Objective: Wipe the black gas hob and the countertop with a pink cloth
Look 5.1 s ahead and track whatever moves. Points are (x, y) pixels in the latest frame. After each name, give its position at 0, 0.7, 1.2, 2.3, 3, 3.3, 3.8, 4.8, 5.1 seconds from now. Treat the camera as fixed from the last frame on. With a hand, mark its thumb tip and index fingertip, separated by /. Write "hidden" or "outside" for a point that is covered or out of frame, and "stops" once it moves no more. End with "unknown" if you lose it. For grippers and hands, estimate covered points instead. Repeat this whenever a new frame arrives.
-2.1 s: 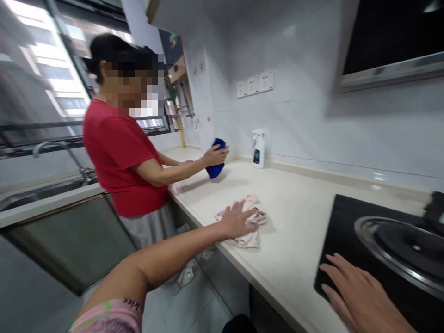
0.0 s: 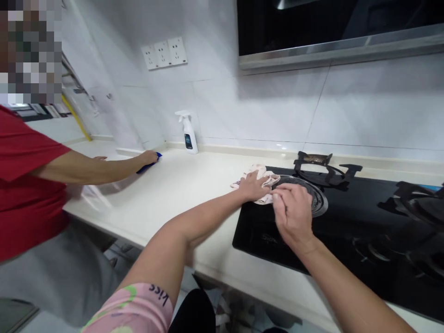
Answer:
pink cloth: (258, 184) (228, 242) (236, 181) hidden (225, 214) (229, 179) (180, 171) (110, 246) (103, 220)
left hand: (270, 188)/(269, 177) (232, 257)/(242, 233) (245, 185)/(245, 174) unknown
right hand: (277, 196)/(271, 194) (276, 195)/(272, 199) (244, 228)/(246, 234) (244, 234)/(242, 235) (248, 234)/(244, 230) (250, 237)/(244, 229) (252, 238)/(246, 227) (249, 235)/(246, 226) (248, 233)/(246, 226)

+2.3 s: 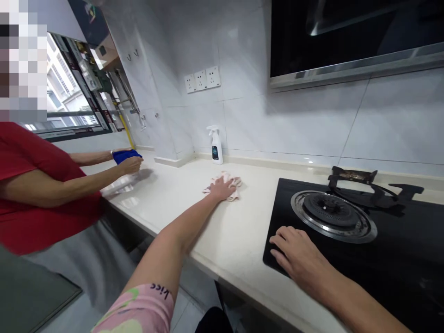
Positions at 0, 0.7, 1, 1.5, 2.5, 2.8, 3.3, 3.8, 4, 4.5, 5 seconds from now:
pink cloth: hidden (253, 224) (255, 190) (207, 179) (150, 240) (145, 217) (191, 244) (188, 229) (198, 206) (234, 251) (228, 201)
right hand: (275, 248)/(272, 248) (279, 249)/(274, 244) (281, 253)/(274, 243) (284, 253)/(276, 241) (279, 250)/(275, 240) (279, 248)/(275, 240) (279, 246)/(276, 238) (280, 247)/(274, 239) (277, 244)/(272, 238) (281, 242)/(275, 230) (279, 240)/(274, 229)

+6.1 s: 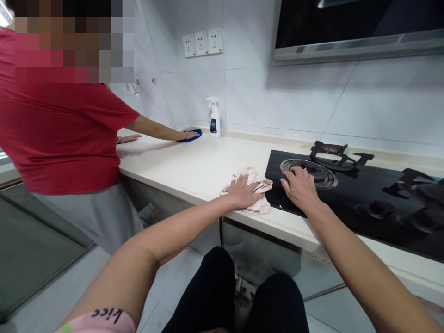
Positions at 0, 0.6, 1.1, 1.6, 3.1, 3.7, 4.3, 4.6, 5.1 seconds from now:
pink cloth: (250, 191) (253, 214) (201, 197) (162, 185) (271, 217) (383, 251) outside (378, 245) (339, 205)
left hand: (263, 194)/(259, 184) (268, 232)/(264, 210) (203, 209)/(206, 198) (167, 195)/(171, 180) (250, 188)/(252, 185) (249, 190)/(246, 187) (254, 194)/(248, 188) stops
right hand: (283, 179)/(282, 174) (305, 207)/(305, 204) (304, 208)/(304, 204) (303, 207)/(303, 204) (251, 221)/(262, 204) (371, 254)/(373, 242) outside (354, 215)/(358, 212) (324, 186)/(327, 182)

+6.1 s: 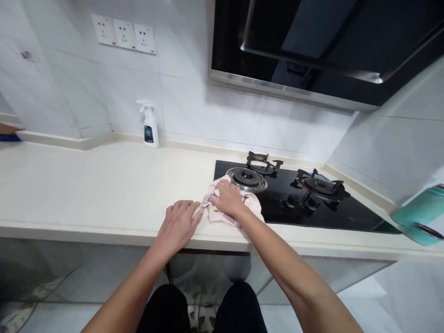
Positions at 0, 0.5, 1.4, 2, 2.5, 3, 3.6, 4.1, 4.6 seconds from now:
pink cloth: (232, 203) (290, 229) (281, 229) (313, 230) (385, 239) (310, 235) (266, 235) (328, 245) (217, 234)
right hand: (210, 198)/(214, 189) (276, 217)/(275, 212) (265, 220)/(271, 214) (301, 218)/(302, 212) (397, 234)/(396, 230) (317, 235)/(320, 226) (260, 237)/(262, 230) (319, 226)/(324, 223) (201, 223)/(211, 218)

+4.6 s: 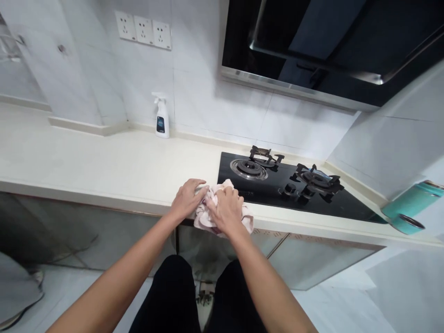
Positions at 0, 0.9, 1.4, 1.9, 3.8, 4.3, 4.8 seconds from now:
pink cloth: (221, 209) (248, 220) (166, 211) (112, 203) (94, 199) (106, 176) (192, 179)
left hand: (206, 188)/(207, 184) (252, 229)/(253, 212) (165, 219)/(166, 196) (110, 216)/(115, 184) (112, 190)/(94, 181) (132, 163)/(121, 160) (210, 179)/(202, 171)
right hand: (208, 198)/(217, 197) (268, 199)/(265, 197) (265, 201)/(264, 197) (264, 202)/(263, 197) unknown

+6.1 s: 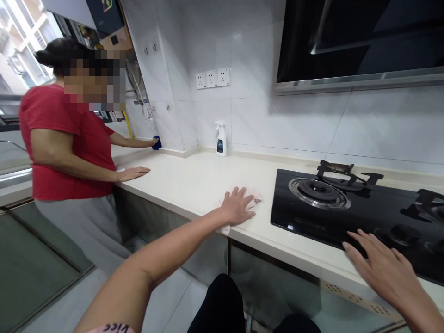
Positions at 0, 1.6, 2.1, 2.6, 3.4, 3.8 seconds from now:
pink cloth: (237, 207) (217, 171) (270, 176) (267, 207) (277, 177) (298, 203)
left hand: (255, 211)/(254, 196) (227, 168)/(221, 164) (277, 179)/(274, 174) (263, 220)/(269, 208) (287, 176)/(286, 174) (304, 216)/(307, 212)

